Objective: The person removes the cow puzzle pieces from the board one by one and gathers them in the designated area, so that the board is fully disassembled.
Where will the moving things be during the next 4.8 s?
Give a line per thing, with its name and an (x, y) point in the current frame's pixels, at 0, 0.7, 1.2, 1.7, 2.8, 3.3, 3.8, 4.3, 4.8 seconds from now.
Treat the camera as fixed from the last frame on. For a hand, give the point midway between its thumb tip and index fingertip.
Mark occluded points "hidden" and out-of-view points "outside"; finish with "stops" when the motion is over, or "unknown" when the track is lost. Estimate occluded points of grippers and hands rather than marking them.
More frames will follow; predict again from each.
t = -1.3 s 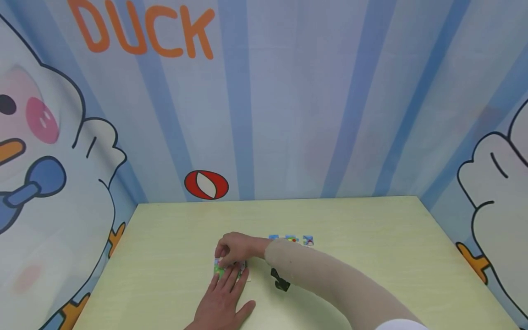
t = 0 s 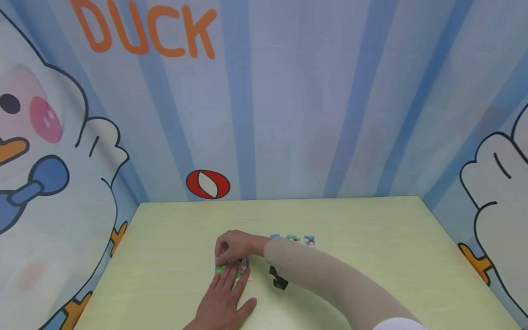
pink and green puzzle piece: (219, 261) (227, 255) (239, 250) (251, 248) (272, 251) (275, 253) stops
right hand: (221, 253) (227, 243) (239, 238) (249, 236) (268, 240) (271, 242) (273, 243) (272, 243) (276, 247)

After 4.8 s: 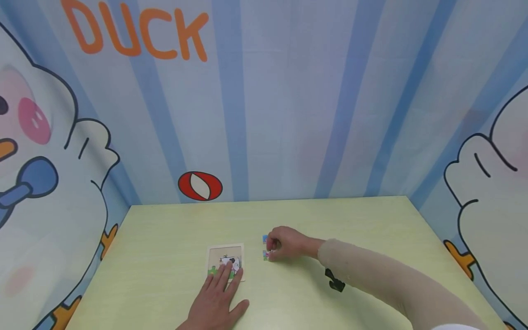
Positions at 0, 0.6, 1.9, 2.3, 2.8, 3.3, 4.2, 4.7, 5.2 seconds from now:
right hand: (269, 247) (270, 247) (241, 242) (233, 243) (228, 247) (227, 249) stops

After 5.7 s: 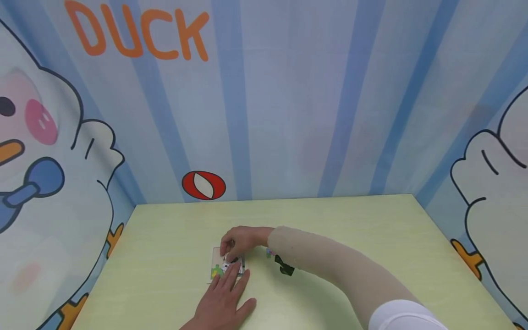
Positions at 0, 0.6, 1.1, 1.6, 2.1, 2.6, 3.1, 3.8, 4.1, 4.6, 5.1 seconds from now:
white cow-face puzzle piece: (226, 260) (226, 261) (226, 260) (236, 253) (256, 250) (267, 251) (281, 252) (288, 253) stops
right hand: (228, 251) (228, 250) (226, 249) (234, 240) (253, 238) (264, 238) (277, 239) (283, 240) (282, 240) (282, 241) (284, 245)

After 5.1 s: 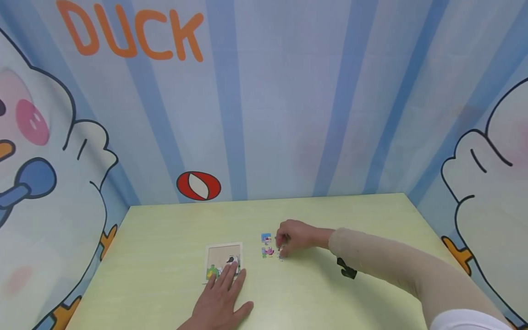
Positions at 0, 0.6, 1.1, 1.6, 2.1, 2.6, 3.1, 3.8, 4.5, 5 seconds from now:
right hand: (279, 244) (279, 247) (279, 245) (270, 241) (246, 241) (234, 244) (233, 248) stops

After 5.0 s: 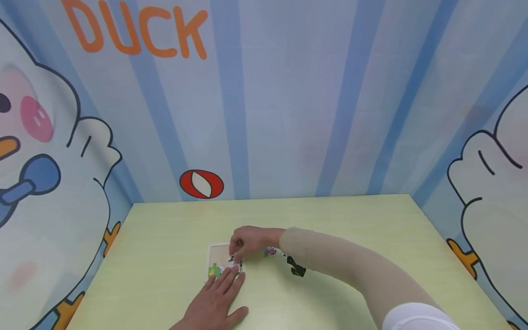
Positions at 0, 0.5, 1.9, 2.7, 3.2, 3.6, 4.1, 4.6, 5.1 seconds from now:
black-spotted cow-body puzzle piece: (235, 258) (234, 260) (262, 250) (285, 246) (295, 244) (301, 246) (302, 251) stops
right hand: (235, 250) (234, 250) (260, 240) (282, 235) (291, 234) (296, 236) (297, 241) stops

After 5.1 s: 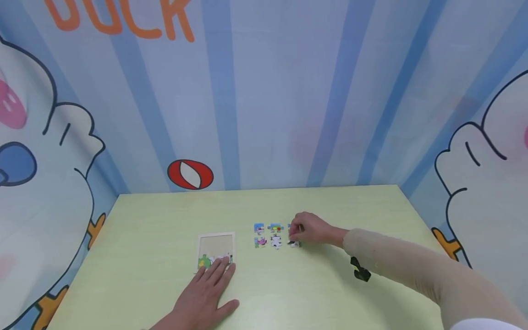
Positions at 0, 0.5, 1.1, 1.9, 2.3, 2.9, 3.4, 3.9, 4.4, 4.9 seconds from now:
right hand: (289, 232) (289, 233) (289, 237) (270, 232) (250, 234) (232, 236) (219, 237) (210, 241) (209, 245) (207, 249)

